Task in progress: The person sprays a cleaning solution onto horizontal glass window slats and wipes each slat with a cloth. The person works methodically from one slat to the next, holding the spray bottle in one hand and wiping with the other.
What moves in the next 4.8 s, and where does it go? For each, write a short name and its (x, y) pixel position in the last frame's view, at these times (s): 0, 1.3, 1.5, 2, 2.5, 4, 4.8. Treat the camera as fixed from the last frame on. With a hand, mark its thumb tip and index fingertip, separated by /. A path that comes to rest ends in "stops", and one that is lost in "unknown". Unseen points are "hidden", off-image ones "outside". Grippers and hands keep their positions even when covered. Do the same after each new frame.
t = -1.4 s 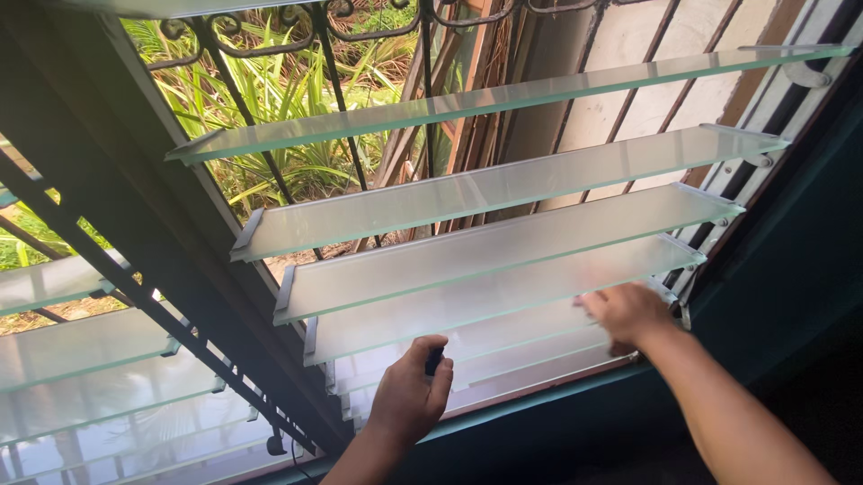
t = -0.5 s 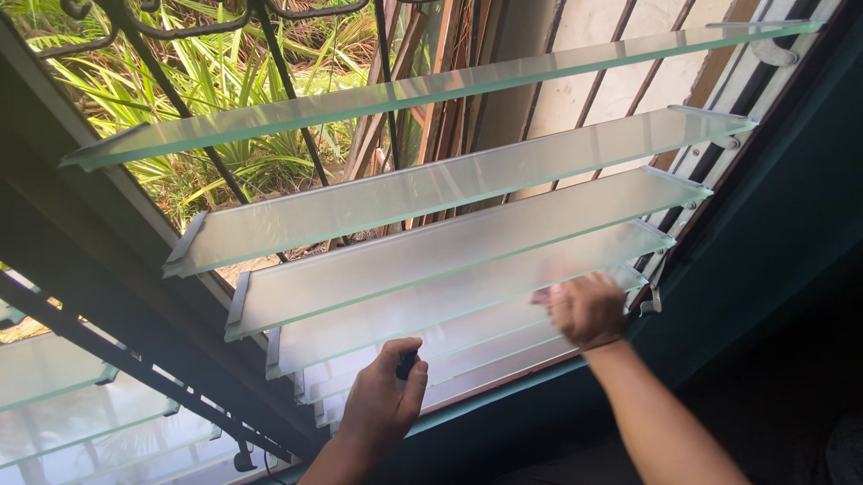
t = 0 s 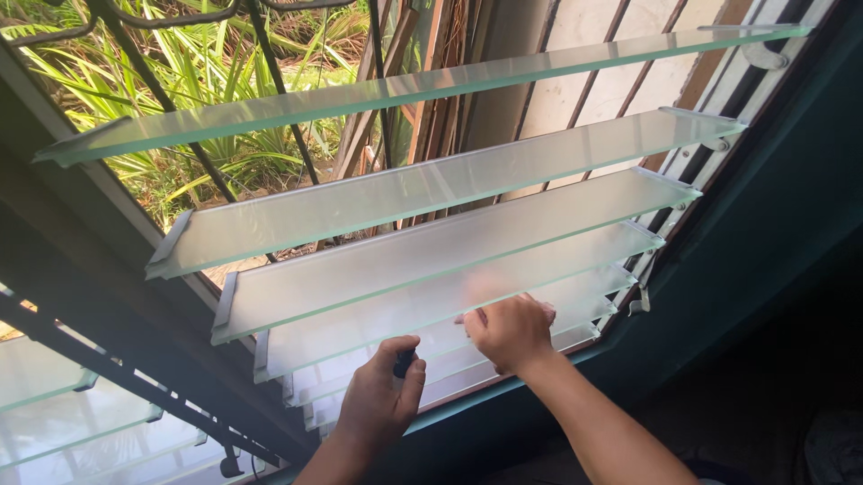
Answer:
small spray bottle with dark nozzle: (401, 368) (330, 422) (320, 427) (289, 423) (282, 420) (276, 454) (282, 436)
pink cleaning cloth: (510, 323) (372, 362) (459, 337) (464, 345) (445, 360) (399, 371) (534, 327)
left hand: (421, 364)/(413, 342) (350, 420)/(338, 393) (342, 421)/(329, 397) (312, 410)/(295, 391) (304, 409)/(288, 389) (301, 438)/(283, 416) (307, 427)/(291, 404)
right hand: (478, 308)/(478, 318) (335, 360)/(335, 357) (422, 326)/(422, 334) (426, 338)/(443, 339) (423, 353)/(416, 364) (352, 369)/(357, 372) (507, 311)/(504, 316)

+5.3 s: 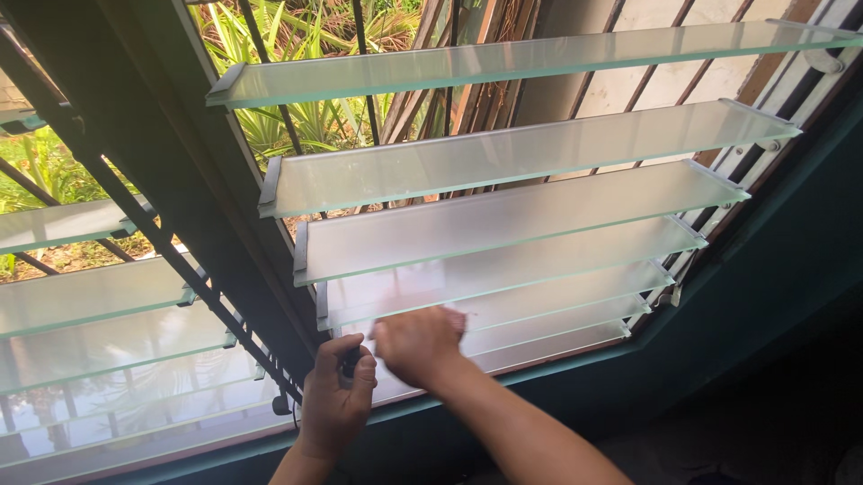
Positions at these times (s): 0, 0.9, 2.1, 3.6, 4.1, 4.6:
small spray bottle with dark nozzle: (348, 366) (319, 383) (330, 384) (336, 365) (326, 361) (338, 361)
pink cleaning cloth: (431, 330) (450, 331) (410, 347) (437, 330) (533, 307) (570, 297)
left hand: (370, 360)/(358, 339) (342, 375)/(328, 354) (349, 375)/(337, 353) (355, 361)/(348, 340) (348, 355)/(339, 337) (358, 357)/(349, 337)
right hand: (377, 334)/(389, 338) (418, 341)/(420, 323) (380, 362)/(367, 343) (398, 322)/(409, 312) (511, 292)/(517, 294) (547, 286)/(554, 280)

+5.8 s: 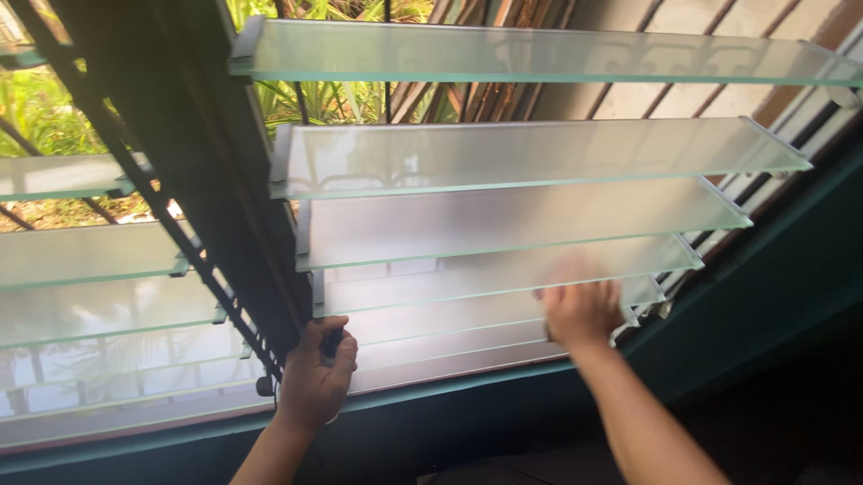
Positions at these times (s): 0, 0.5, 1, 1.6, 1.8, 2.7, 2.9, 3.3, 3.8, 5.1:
small spray bottle with dark nozzle: (330, 346) (313, 363) (318, 365) (293, 393) (284, 402) (282, 395) (284, 390) (312, 396) (335, 384) (368, 335)
pink cleaning cloth: (573, 304) (392, 329) (497, 304) (462, 313) (413, 315) (419, 321) (380, 327) (520, 306) (577, 287) (575, 290)
left hand: (352, 342)/(343, 322) (336, 349)/(330, 330) (342, 352)/(337, 332) (318, 379)/(311, 359) (308, 387)/(300, 365) (305, 385)/(301, 363) (308, 385)/(305, 362) (336, 392)/(334, 368) (361, 379)/(359, 355) (386, 335)/(381, 311)
right hand: (554, 282)/(566, 260) (363, 345)/(350, 313) (483, 309)/(463, 288) (421, 315)/(405, 296) (351, 323)/(352, 303) (373, 323)/(358, 301) (332, 338)/(322, 322) (506, 314)/(485, 292) (550, 282)/(542, 272) (542, 293)/(540, 289)

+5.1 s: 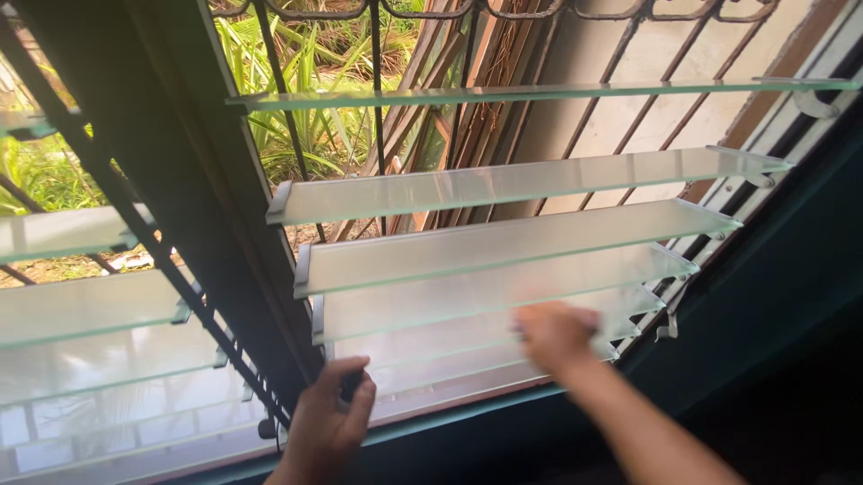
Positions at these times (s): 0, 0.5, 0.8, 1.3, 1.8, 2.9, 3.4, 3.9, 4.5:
small spray bottle with dark nozzle: (349, 391) (289, 405) (284, 408) (266, 421) (260, 441) (357, 420) (348, 409) (337, 407) (294, 454)
pink cleaning cloth: (557, 323) (478, 343) (588, 324) (385, 368) (517, 337) (593, 335) (426, 360) (605, 309) (378, 348)
left hand: (367, 388)/(361, 364) (312, 398)/(302, 373) (308, 401)/(298, 375) (290, 416)/(280, 390) (285, 433)/(277, 406) (381, 414)/(378, 390) (369, 406)/(363, 382) (357, 404)/(354, 379) (317, 441)/(308, 417)
right hand: (525, 329)/(522, 324) (453, 346)/(444, 342) (565, 325)/(559, 309) (311, 382)/(320, 366) (477, 345)/(477, 336) (533, 310)/(536, 291) (369, 354)/(368, 323) (557, 274)/(566, 260) (307, 343)/(311, 325)

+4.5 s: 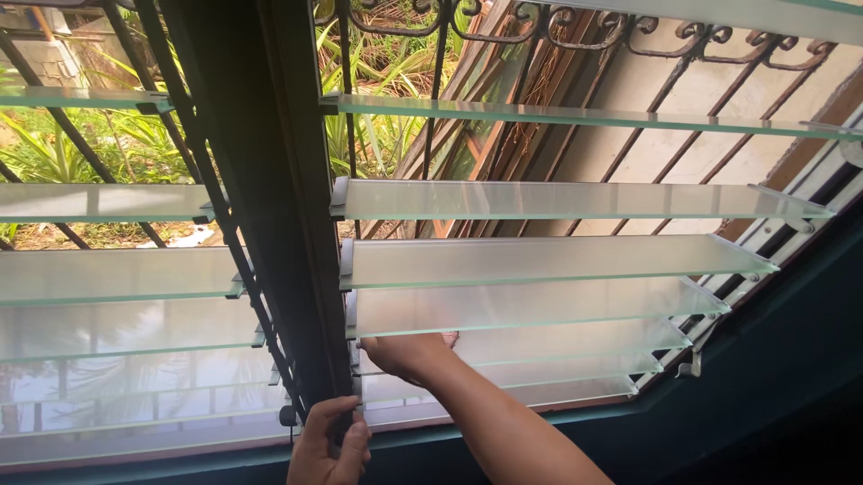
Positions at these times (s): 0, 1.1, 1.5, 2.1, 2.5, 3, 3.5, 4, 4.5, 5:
small spray bottle with dark nozzle: (338, 434) (407, 398) (418, 393) (434, 398) (403, 400) (345, 425) (369, 424) stops
pink cleaning cloth: (429, 344) (567, 364) (671, 357) (610, 361) (571, 359) (446, 368) (481, 368) (475, 371) stops
left hand: (361, 425)/(354, 401) (427, 401)/(425, 378) (438, 399)/(435, 375) (453, 401)/(450, 378) (424, 401)/(419, 378) (369, 421)/(364, 396) (391, 420)/(387, 397) stops
right hand: (366, 329)/(369, 314) (533, 372)/(534, 354) (638, 348)/(639, 343) (599, 373)/(590, 340) (539, 356)/(542, 337) (450, 399)/(432, 354) (471, 377)/(462, 349) (466, 384)/(460, 353) stops

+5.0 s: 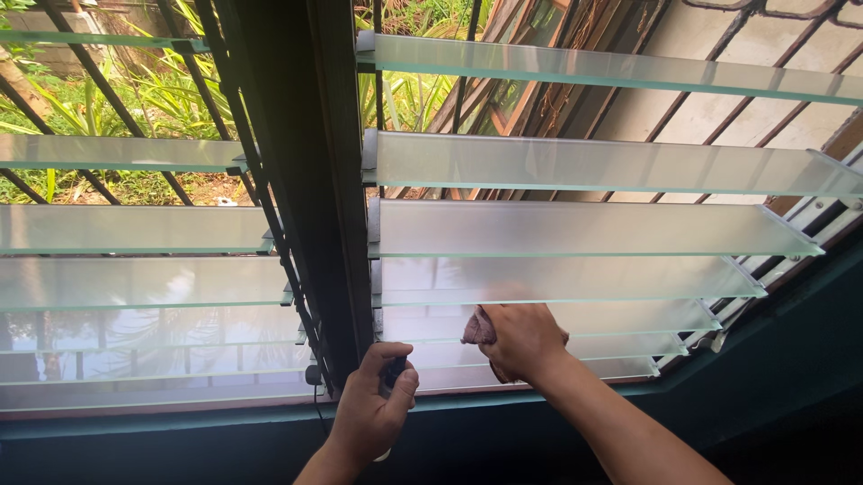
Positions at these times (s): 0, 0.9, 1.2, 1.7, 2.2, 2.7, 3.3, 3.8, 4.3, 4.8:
small spray bottle with dark nozzle: (391, 376) (361, 380) (359, 380) (348, 380) (388, 373) (415, 359) (393, 353) (450, 340) (493, 325) (492, 315)
pink cleaning cloth: (494, 333) (468, 342) (418, 347) (411, 339) (561, 330) (459, 332) (637, 324) (514, 324) (671, 322) (671, 325)
left hand: (413, 374)/(410, 353) (384, 376)/(379, 354) (383, 373)/(378, 353) (370, 373)/(366, 352) (408, 370)/(406, 348) (435, 356)/(432, 336) (417, 356)/(412, 333) (469, 342)/(465, 320) (510, 329)/(508, 309) (509, 318)/(507, 298)
right hand: (486, 347)/(485, 315) (461, 362)/(451, 334) (417, 364)/(404, 336) (381, 356)/(395, 310) (563, 318)/(563, 303) (446, 331)/(444, 313) (632, 287)/(634, 279) (502, 334)/(500, 309) (679, 316)/(712, 307) (711, 303)/(705, 294)

